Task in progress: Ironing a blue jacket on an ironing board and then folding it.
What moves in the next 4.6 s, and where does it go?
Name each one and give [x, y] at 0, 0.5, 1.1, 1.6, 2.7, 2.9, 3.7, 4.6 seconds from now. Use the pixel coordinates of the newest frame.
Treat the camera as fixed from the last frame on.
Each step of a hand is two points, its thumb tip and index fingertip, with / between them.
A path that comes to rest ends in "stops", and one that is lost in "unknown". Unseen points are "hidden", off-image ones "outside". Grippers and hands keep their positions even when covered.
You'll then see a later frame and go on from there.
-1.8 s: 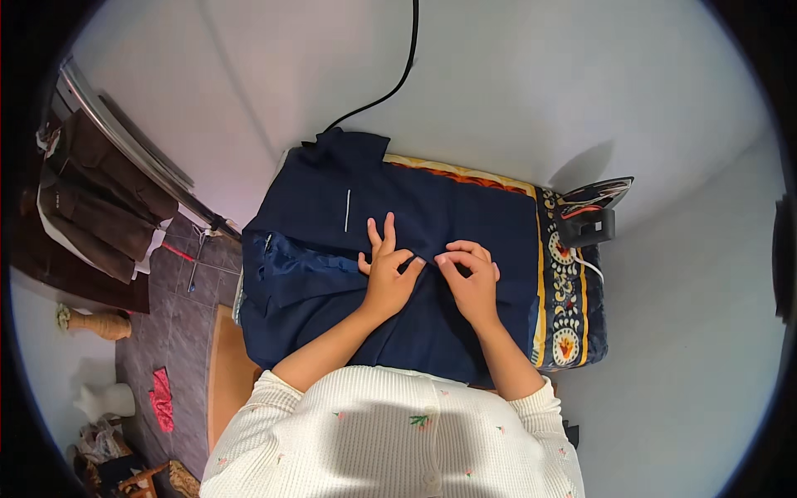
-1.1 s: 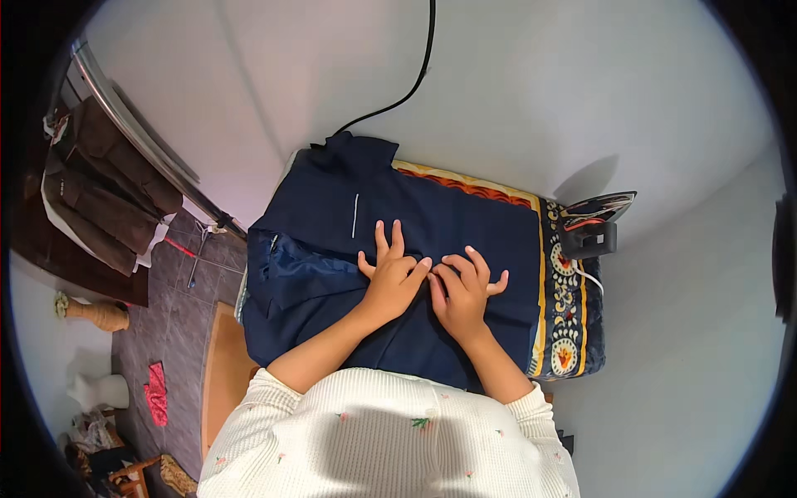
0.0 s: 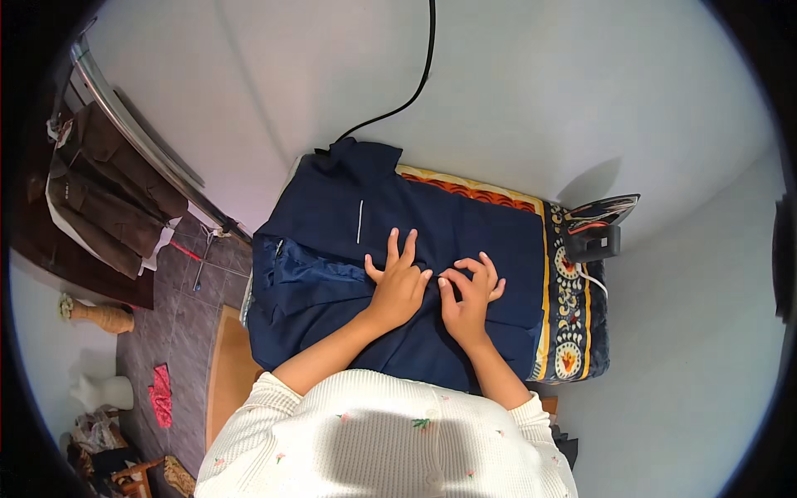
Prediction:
navy blue jacket: [401, 275] [400, 274] [399, 276] [398, 278] [416, 263] [423, 262] [422, 250] [409, 268]
left hand: [426, 277]/[413, 287] [378, 301]/[363, 275] [269, 293]/[275, 266] [320, 264]/[325, 242] [310, 159]/[311, 150] [310, 148]/[298, 140] [332, 219]/[334, 182] [280, 311]/[264, 299]
right hand: [441, 283]/[442, 280] [475, 319]/[481, 291] [536, 319]/[549, 279] [515, 271]/[520, 240] [594, 219]/[603, 212] [580, 205]/[588, 195] [549, 219]/[545, 206] [546, 349]/[538, 330]

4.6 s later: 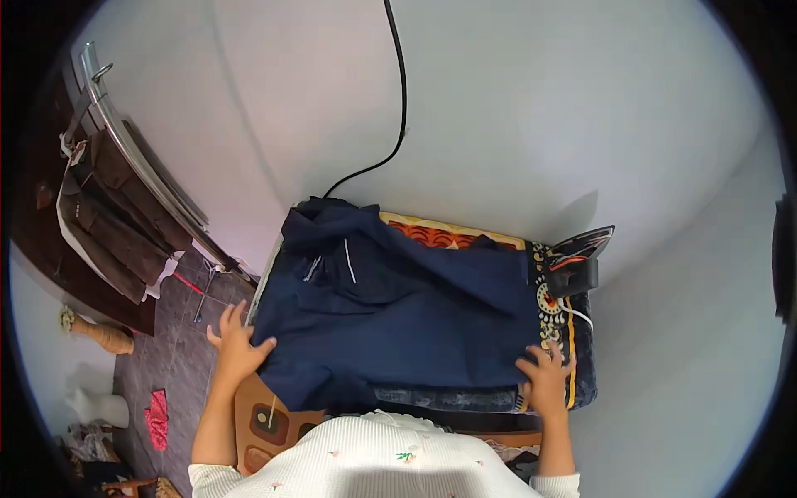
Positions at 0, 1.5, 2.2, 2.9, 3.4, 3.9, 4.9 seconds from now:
navy blue jacket: [392, 309] [403, 319] [391, 324] [384, 324] [388, 331] [390, 328] [387, 301]
left hand: [273, 346]/[259, 334] [404, 274]/[391, 248] [274, 306]/[259, 277] [277, 311]/[261, 302] [264, 308]/[248, 309] [314, 246]/[301, 247] [323, 314]/[293, 303]
right hand: [529, 382]/[519, 364] [512, 265]/[513, 261] [521, 278]/[524, 250] [538, 320]/[531, 292] [540, 330]/[528, 298] [509, 277]/[515, 263] [516, 294]/[510, 278]

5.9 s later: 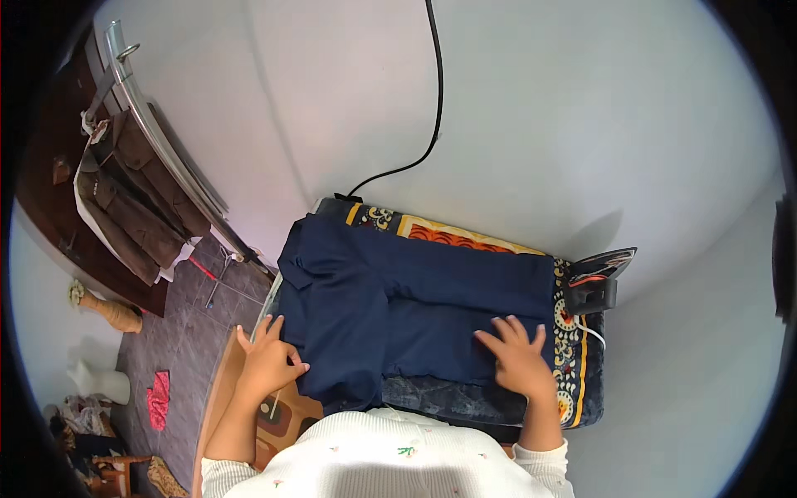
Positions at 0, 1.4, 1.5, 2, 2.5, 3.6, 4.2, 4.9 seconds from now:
electric iron: [595, 283] [468, 277] [481, 280] [409, 279] [460, 281] [345, 248] [384, 253] [531, 294]
left hand: [309, 368]/[296, 363] [349, 272]/[338, 243] [348, 276]/[334, 246] unknown
right hand: [504, 357]/[487, 325] [497, 267]/[489, 253] [510, 268]/[501, 254] [433, 268]/[429, 252] [480, 272]/[481, 262] [362, 239]/[364, 227] [401, 244]/[405, 233] [553, 289]/[551, 276]

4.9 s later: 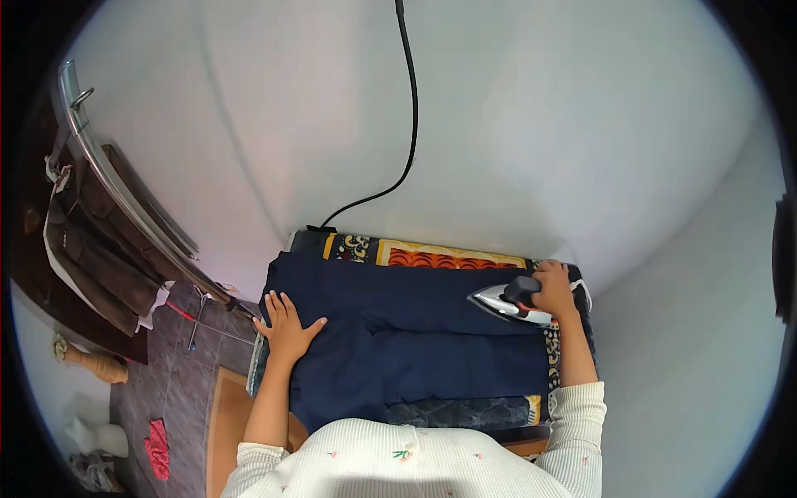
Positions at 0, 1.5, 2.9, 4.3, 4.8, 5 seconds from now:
electric iron: [516, 300] [577, 295] stops
right hand: [537, 292]/[534, 280] [581, 303]/[587, 304] [356, 373]/[363, 336] [466, 298]/[477, 272] [477, 310]/[488, 287] [494, 318]/[507, 297]

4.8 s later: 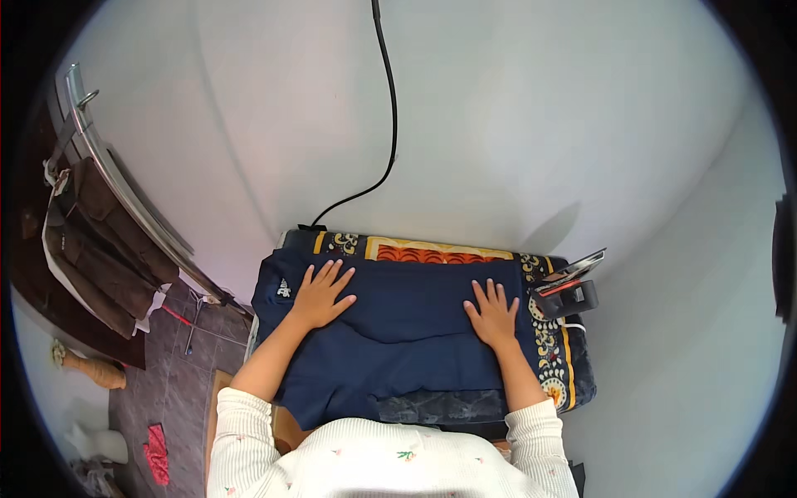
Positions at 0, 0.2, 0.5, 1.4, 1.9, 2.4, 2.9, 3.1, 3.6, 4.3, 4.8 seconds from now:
electric iron: [568, 288] [568, 288] [568, 288] [568, 288] [569, 285] [536, 260] [443, 296] [444, 297] [420, 299] [404, 300] [420, 294]
left hand: [353, 298]/[351, 269] [345, 295]/[345, 267] [404, 344]/[417, 316] [375, 322]/[371, 290] [374, 323]/[369, 291] [376, 322]/[371, 290] [356, 302]/[345, 272] [355, 304]/[345, 273] [337, 298]/[331, 270] [325, 296]/[317, 269] [299, 288]/[295, 262]
right hand: [466, 304]/[477, 281] [483, 311]/[495, 290] [430, 334]/[428, 304] [574, 299]/[611, 311] [575, 287]/[577, 289] [540, 262]/[554, 265] [444, 301]/[456, 280] [464, 290]/[456, 275] [440, 281]/[430, 272] [421, 279]/[416, 272] [438, 280]/[431, 266]

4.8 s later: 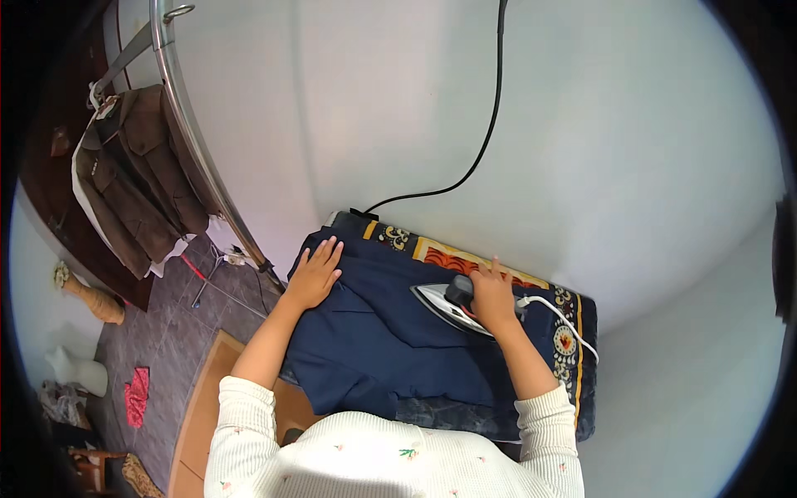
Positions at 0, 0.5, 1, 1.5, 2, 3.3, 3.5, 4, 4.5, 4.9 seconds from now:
electric iron: [456, 304] [376, 279] [384, 296] [436, 329] [495, 317] [548, 325] [590, 304] [590, 314] stops
left hand: [337, 271]/[339, 244] [329, 263]/[329, 240] [332, 266]/[335, 245] [379, 285]/[375, 252] [392, 292]/[395, 267] [383, 290]/[391, 268] [386, 290]/[393, 268] [382, 290]/[390, 267] [401, 372]/[418, 335] [398, 337]/[419, 329]
right hand: [477, 293]/[473, 279] [395, 268]/[395, 253] [403, 286]/[389, 268] [458, 316]/[453, 307] [513, 308]/[512, 296] [569, 323]/[574, 307] [600, 320]/[609, 312] [587, 325]/[599, 328] [471, 406]/[480, 366] [479, 407]/[483, 374]

